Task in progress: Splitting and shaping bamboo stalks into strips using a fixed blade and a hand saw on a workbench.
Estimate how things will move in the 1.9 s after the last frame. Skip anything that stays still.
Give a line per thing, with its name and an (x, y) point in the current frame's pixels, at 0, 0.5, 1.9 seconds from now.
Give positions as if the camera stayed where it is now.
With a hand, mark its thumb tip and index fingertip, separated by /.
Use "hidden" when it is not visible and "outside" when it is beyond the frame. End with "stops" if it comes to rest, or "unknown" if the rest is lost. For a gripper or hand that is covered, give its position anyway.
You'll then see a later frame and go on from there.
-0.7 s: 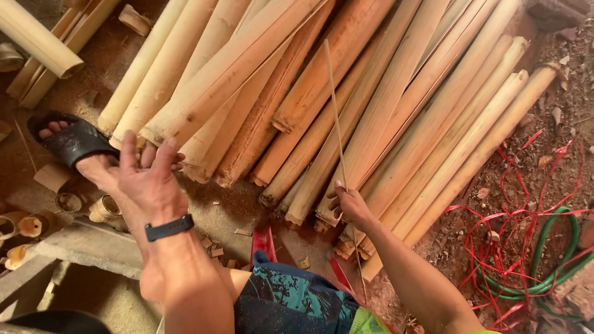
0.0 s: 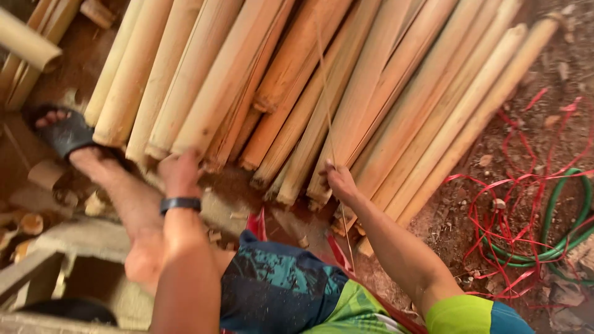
thin bamboo strip: (333, 153) (312, 161) (349, 139)
pale bamboo stalk: (227, 72) (256, 100) (256, 100)
left hand: (197, 150)/(190, 148) (266, 180)/(261, 186) (249, 171)/(249, 176)
right hand: (324, 161)/(318, 176) (303, 174)/(301, 185) (345, 182)/(344, 196)

